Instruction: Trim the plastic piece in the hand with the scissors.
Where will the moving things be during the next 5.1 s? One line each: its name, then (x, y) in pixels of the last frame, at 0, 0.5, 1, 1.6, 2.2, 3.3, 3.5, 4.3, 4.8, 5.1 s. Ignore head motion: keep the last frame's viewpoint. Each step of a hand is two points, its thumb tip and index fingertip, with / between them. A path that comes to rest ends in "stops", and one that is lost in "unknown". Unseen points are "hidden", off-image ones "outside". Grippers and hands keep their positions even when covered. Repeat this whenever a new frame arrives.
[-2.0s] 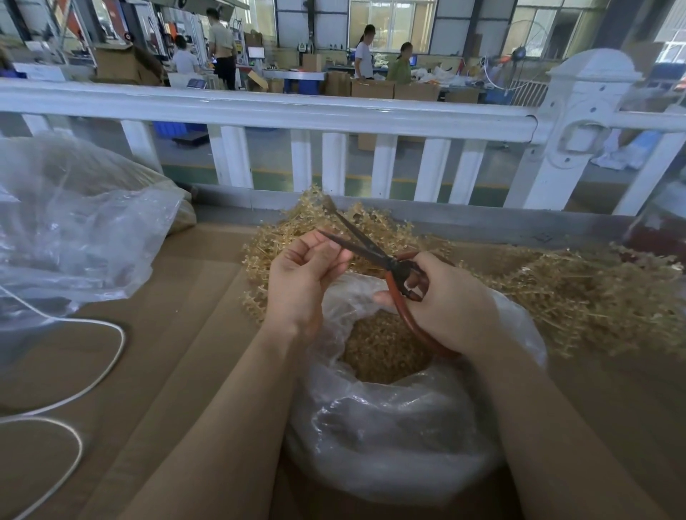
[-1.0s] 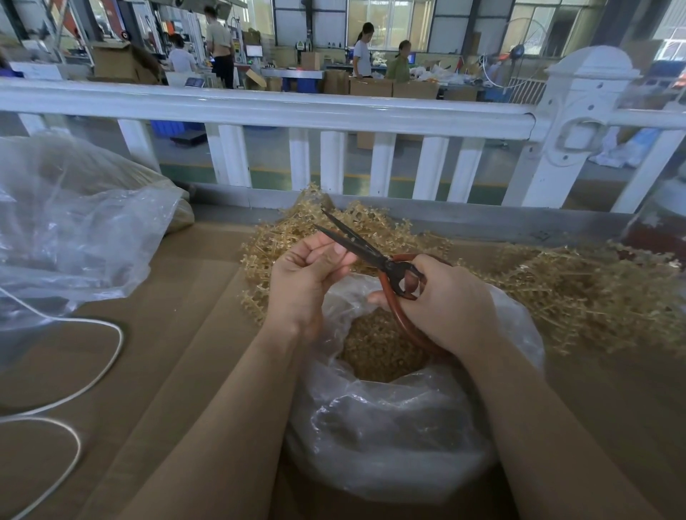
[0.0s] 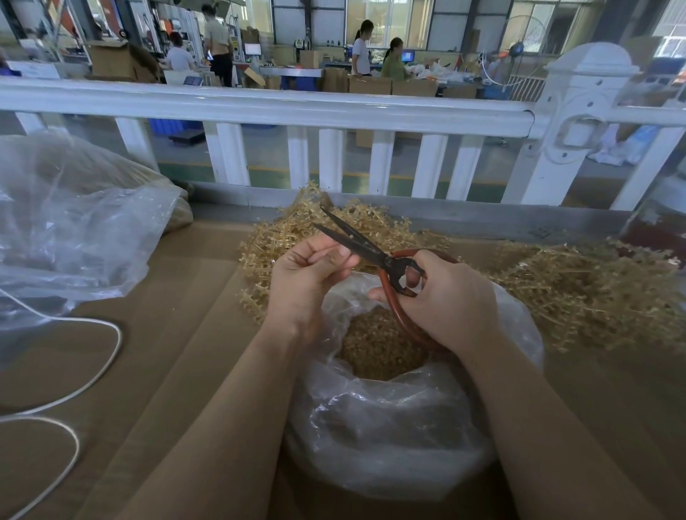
red-handled scissors: (390, 264) (390, 264) (389, 264) (393, 265) (396, 246) (392, 266) stops
gold plastic sprig: (347, 243) (348, 250) (349, 248) (347, 242) (362, 248) (339, 255) (341, 253) (342, 247) (345, 247) (349, 248)
left hand: (348, 254)/(343, 244) (351, 258)/(351, 254) (353, 257)/(352, 256) (344, 246)/(355, 251) (371, 265)/(378, 265) (344, 259)/(352, 259) (343, 257)/(350, 257) (341, 251)/(346, 253) (349, 255)/(346, 249) (353, 261)/(356, 258)
right hand: (369, 288)/(400, 272) (368, 287)/(401, 268) (367, 288)/(399, 275) (370, 287)/(403, 276) (380, 274)/(390, 279) (368, 291)/(398, 271) (368, 292)/(401, 272) (372, 280)/(403, 273) (370, 285)/(399, 272) (370, 286)/(402, 274)

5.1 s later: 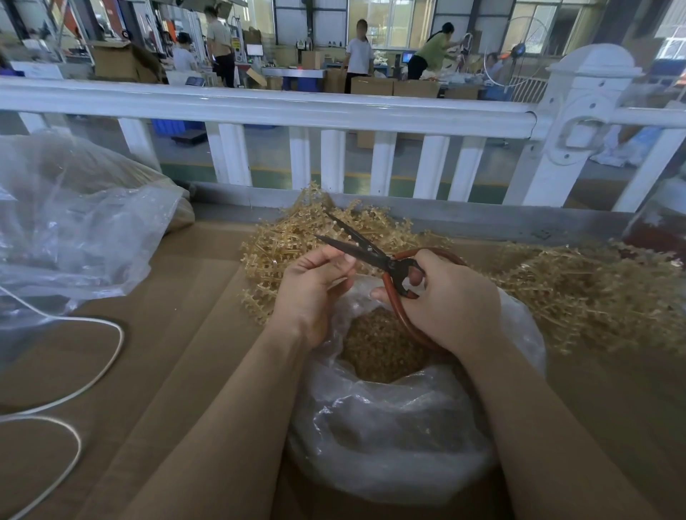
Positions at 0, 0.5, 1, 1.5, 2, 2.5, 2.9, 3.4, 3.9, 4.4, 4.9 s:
red-handled scissors: (393, 267) (393, 266) (394, 268) (395, 268) (396, 267) (395, 269) (397, 267) (394, 266) (409, 246) (430, 233) (438, 230)
gold plastic sprig: (350, 249) (351, 247) (353, 249) (349, 243) (355, 245) (349, 244) (353, 247) (343, 247) (341, 244) (372, 248) (384, 244)
left hand: (355, 261)/(357, 258) (358, 261)/(360, 258) (360, 264)/(357, 253) (344, 249)/(350, 253) (356, 255)/(361, 256) (345, 244)/(354, 247) (351, 253)/(357, 245) (330, 241)/(343, 244) (312, 243)/(322, 243) (340, 225)/(354, 244) (373, 255)/(372, 253)
right hand: (372, 287)/(403, 274) (369, 285)/(402, 272) (370, 287)/(404, 279) (371, 286)/(404, 280) (373, 286)/(402, 274) (374, 290)/(407, 285) (375, 289)/(402, 276) (370, 286)/(404, 281) (383, 268)/(404, 272) (397, 255)/(404, 268) (401, 246)/(407, 268)

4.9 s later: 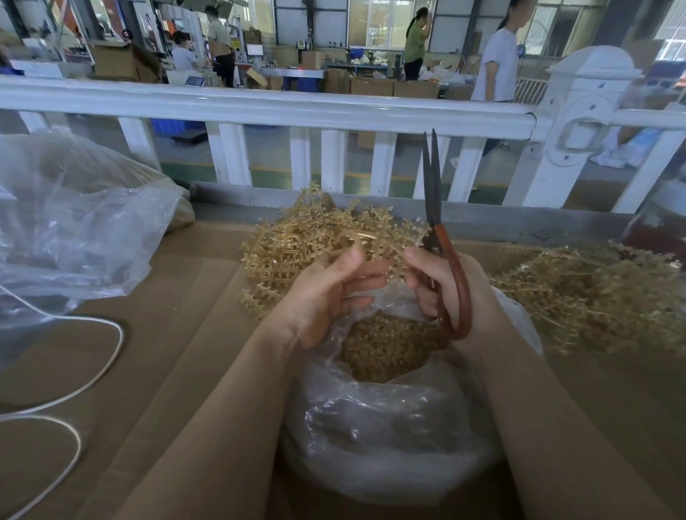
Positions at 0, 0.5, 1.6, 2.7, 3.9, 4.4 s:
red-handled scissors: (437, 231) (436, 232) (399, 248) (390, 271) (395, 271) (396, 272)
gold plastic sprig: (384, 244) (384, 263) (370, 256) (342, 246) stops
left hand: (373, 255)/(372, 253) (375, 281)/(371, 283) (374, 266)/(378, 269) (350, 256)/(349, 247) (343, 257)/(348, 259) (348, 264)/(355, 261)
right hand: (400, 247)/(406, 268) (403, 242)/(409, 269) (373, 274)/(383, 273) (363, 293)/(394, 275) (370, 293)/(405, 282) (371, 290)/(409, 279)

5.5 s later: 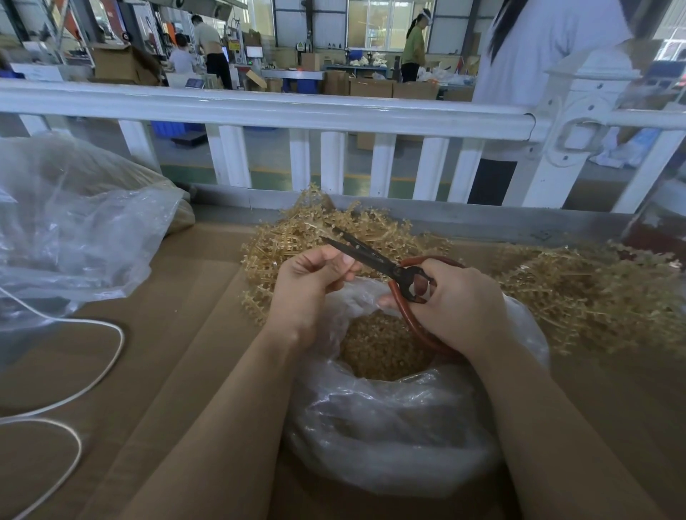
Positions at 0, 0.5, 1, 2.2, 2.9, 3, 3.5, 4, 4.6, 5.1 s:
red-handled scissors: (400, 274) (398, 273) (399, 273) (396, 276) (394, 260) (391, 262) (399, 270) stops
gold plastic sprig: (343, 247) (345, 250) (348, 249) (346, 245) (371, 261) (366, 258) (351, 253) stops
left hand: (353, 261)/(354, 269) (356, 267)/(358, 272) (357, 266)/(361, 269) (335, 255)/(342, 260) (376, 273)/(367, 262) (372, 266)/(365, 262) (350, 256)/(356, 257) (354, 261)/(362, 263) (358, 265)/(363, 264) (357, 265)/(362, 269)
right hand: (376, 293)/(414, 288) (376, 293)/(410, 282) (375, 295)/(416, 291) (377, 299)/(413, 301) (379, 282)/(391, 285) (380, 284)/(391, 288) (371, 294)/(400, 273) (372, 294)/(404, 272) (375, 290)/(403, 278) (373, 295)/(401, 273)

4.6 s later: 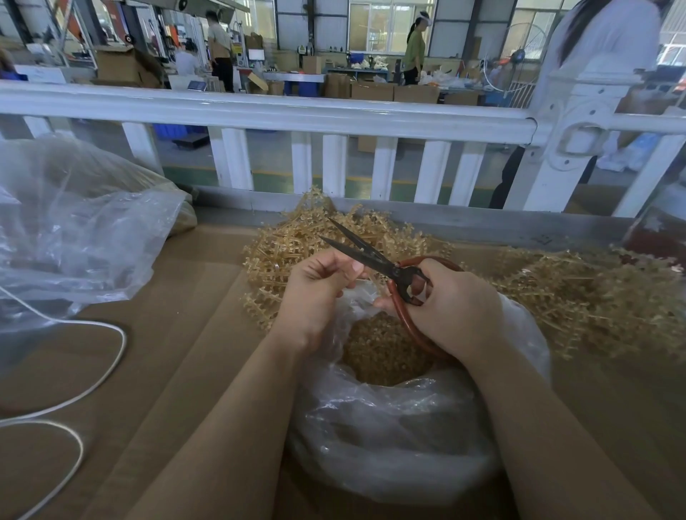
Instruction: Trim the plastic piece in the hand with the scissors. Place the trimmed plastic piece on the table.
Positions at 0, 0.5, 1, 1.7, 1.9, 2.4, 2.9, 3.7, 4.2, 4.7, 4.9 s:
red-handled scissors: (398, 274) (399, 275) (402, 275) (402, 276) (403, 276) (404, 276) (422, 263) (412, 269) (411, 270) (418, 261) (436, 241)
gold plastic sprig: (356, 261) (355, 260) (351, 256) (349, 258) (349, 258) (347, 256) (276, 255) (168, 308) stops
gold plastic sprig: hidden hidden hidden hidden hidden hidden hidden hidden (282, 277) (319, 220) (364, 244)
left hand: (359, 267)/(365, 267) (359, 267)/(363, 272) (342, 257)/(351, 253) (343, 259)/(354, 265) (342, 257)/(352, 268) (344, 257)/(352, 266) (241, 235)/(247, 225) (244, 255)/(254, 249) (293, 297)/(279, 303) (304, 215)/(315, 221) (344, 237)/(359, 243)
right hand: (377, 292)/(404, 281) (374, 297)/(402, 276) (375, 295)/(408, 282) (380, 300)/(412, 289) (381, 300)/(414, 291) (382, 298)/(408, 283) (393, 282)/(420, 275) (387, 285)/(413, 274) (389, 286)/(413, 274) (392, 280)/(419, 288) (405, 253)/(412, 279)

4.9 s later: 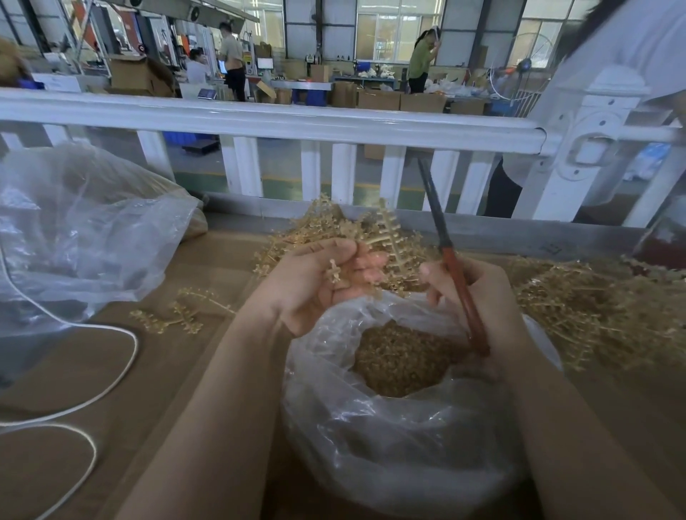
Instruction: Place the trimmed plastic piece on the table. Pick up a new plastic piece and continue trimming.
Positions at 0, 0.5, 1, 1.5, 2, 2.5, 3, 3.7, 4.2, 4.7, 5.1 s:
red-handled scissors: (447, 250) (431, 253) (435, 249) (431, 246) (428, 267) (412, 283) (411, 279) (411, 284) (411, 285) (412, 282) (413, 279)
gold plastic sprig: (375, 252) (386, 274) (381, 274) (378, 282) (362, 268) (354, 260) (358, 258) stops
left hand: (355, 245)/(370, 251) (411, 296)/(412, 290) (396, 299)/(397, 290) (394, 313)/(401, 300) (374, 274)/(375, 271) (360, 260)/(370, 270) (368, 260)/(373, 268) (364, 260)/(370, 265) (359, 261)/(364, 263) (358, 261)/(362, 260) (367, 264)/(366, 267)
right hand: (416, 262)/(422, 288) (399, 278)/(407, 281) (400, 283)/(408, 277) (400, 282)/(409, 270) (400, 289)/(413, 280) (384, 312)/(405, 286) (386, 305)/(410, 283) (385, 311)/(412, 295) (388, 313)/(415, 303) (388, 309)/(417, 298) (388, 304)/(414, 287)

